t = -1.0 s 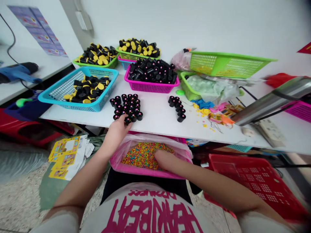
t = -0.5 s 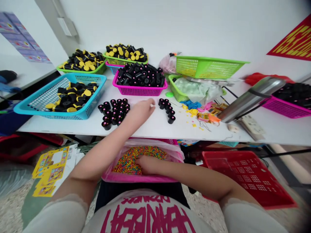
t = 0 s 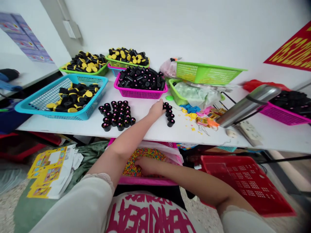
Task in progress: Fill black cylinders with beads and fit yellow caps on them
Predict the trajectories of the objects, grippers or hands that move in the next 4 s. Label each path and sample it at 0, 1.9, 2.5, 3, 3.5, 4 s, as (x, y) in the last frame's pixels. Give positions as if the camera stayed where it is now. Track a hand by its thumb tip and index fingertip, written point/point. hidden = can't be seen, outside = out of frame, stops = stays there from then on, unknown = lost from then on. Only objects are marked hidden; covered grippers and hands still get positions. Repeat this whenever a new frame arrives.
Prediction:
black cylinder with pink dot: (163, 107) (100, 124) stops
black cylinder with pink dot: (161, 104) (161, 104) (163, 104) (151, 138) (131, 166) (129, 164)
left hand: (165, 110)/(163, 104) (98, 127)/(95, 117) (162, 106)/(163, 100) (152, 143)/(155, 134) (134, 171)/(134, 162) (132, 169)/(134, 162)

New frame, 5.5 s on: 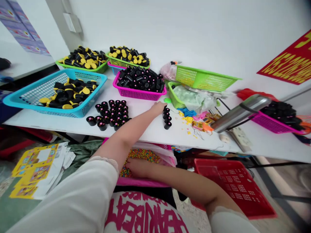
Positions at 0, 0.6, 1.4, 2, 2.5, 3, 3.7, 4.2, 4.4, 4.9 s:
black cylinder with pink dot: (165, 106) (135, 148) (128, 162) (88, 122) (92, 120) (92, 120) (92, 120) (92, 120) (92, 120) hidden
black cylinder with pink dot: (167, 111) (167, 111) (167, 111) (167, 111) (167, 111) (166, 110) (126, 160) (124, 159) (118, 152) (93, 119)
left hand: (163, 108)/(167, 105) (135, 151)/(136, 147) (129, 167)/(131, 161) (94, 126)/(77, 113) (135, 127)/(138, 116) (164, 111)/(168, 111) (128, 164)/(129, 157) (131, 164)/(132, 156) (121, 155)/(122, 147) (97, 123)/(90, 115)
right hand: (131, 171)/(128, 171) (132, 170)/(127, 167) (135, 158)/(128, 157) (148, 163)/(145, 168) (136, 170)/(132, 169) (134, 169)/(130, 168) (136, 156)/(129, 154) (130, 159)/(124, 158) (142, 150)/(132, 150) (139, 167)/(136, 168)

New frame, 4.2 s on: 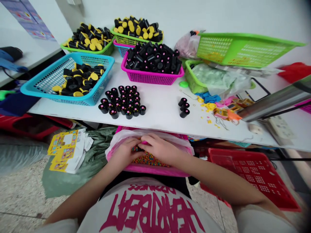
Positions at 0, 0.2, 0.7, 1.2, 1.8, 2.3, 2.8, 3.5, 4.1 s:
black cylinder with pink dot: (138, 148) (132, 141) (104, 107) (106, 109) (106, 109) (106, 109) (106, 109) (106, 109) hidden
black cylinder with pink dot: (183, 102) (183, 102) (183, 102) (183, 102) (177, 103) (135, 143) (136, 149) (98, 115) (107, 109)
small pink scoop: (150, 141) (151, 140) hidden hidden hidden (146, 147) (144, 145) hidden hidden
left hand: (144, 152)/(145, 145) (135, 144)/(135, 136) (108, 111)/(101, 103) (167, 99)/(182, 95) (176, 103)/(178, 103) (138, 147)/(139, 136) (141, 153)/(140, 142) (106, 119)/(94, 108) (106, 112)/(113, 104)
right hand: (143, 149)/(138, 147) (155, 140)/(145, 139) (152, 155)/(148, 156) (143, 159)/(140, 158) (146, 160)/(138, 156) (146, 150)/(142, 147) (141, 151)/(136, 150) (160, 152)/(159, 151) (146, 154)/(143, 155)

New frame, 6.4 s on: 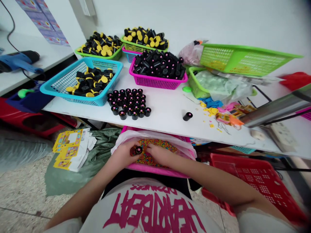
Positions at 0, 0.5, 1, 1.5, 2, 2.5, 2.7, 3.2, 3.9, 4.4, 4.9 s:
black cylinder with pink dot: (138, 150) (138, 152) (138, 150) (115, 112) (117, 111) (117, 111) (117, 111) (117, 111) (117, 111) hidden hidden
black cylinder with pink dot: (188, 116) (188, 116) (188, 116) (188, 116) (188, 116) (178, 123) (147, 137) (134, 153) (135, 151) (106, 118) (110, 110)
small pink scoop: hidden (148, 147) hidden hidden hidden hidden hidden (142, 152) (140, 145) (158, 161) (158, 164)
left hand: (140, 154)/(141, 148) (139, 156)/(141, 150) (140, 154)/(141, 146) (118, 116)/(109, 102) (173, 120)/(176, 112) (180, 130)/(183, 117) (150, 145)/(153, 135) (138, 159)/(139, 151) (139, 156)/(141, 148) (113, 121)/(104, 110) (112, 123)/(101, 112)
right hand: (151, 154)/(146, 155) (151, 148)/(144, 148) (151, 144)/(142, 143) (156, 157)/(153, 160) (147, 157)/(146, 159) unknown

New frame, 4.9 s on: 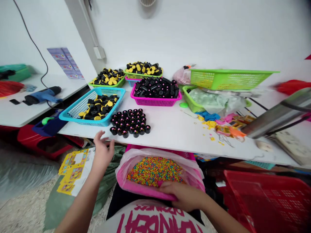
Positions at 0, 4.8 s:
green plastic basket: (229, 80) (207, 123)
right hand: (174, 204)/(157, 200) (246, 159)/(245, 159)

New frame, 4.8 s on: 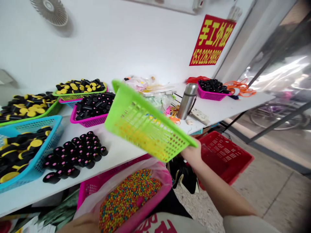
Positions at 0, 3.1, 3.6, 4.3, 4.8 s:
green plastic basket: (148, 124) (140, 32) (154, 84) stops
pile of small yellow plastic pieces: (141, 140) (152, 121) stops
right hand: (173, 141)/(173, 141) (164, 65)/(164, 65) (152, 87)/(149, 79) (157, 137)/(156, 137) (168, 130)/(167, 129)

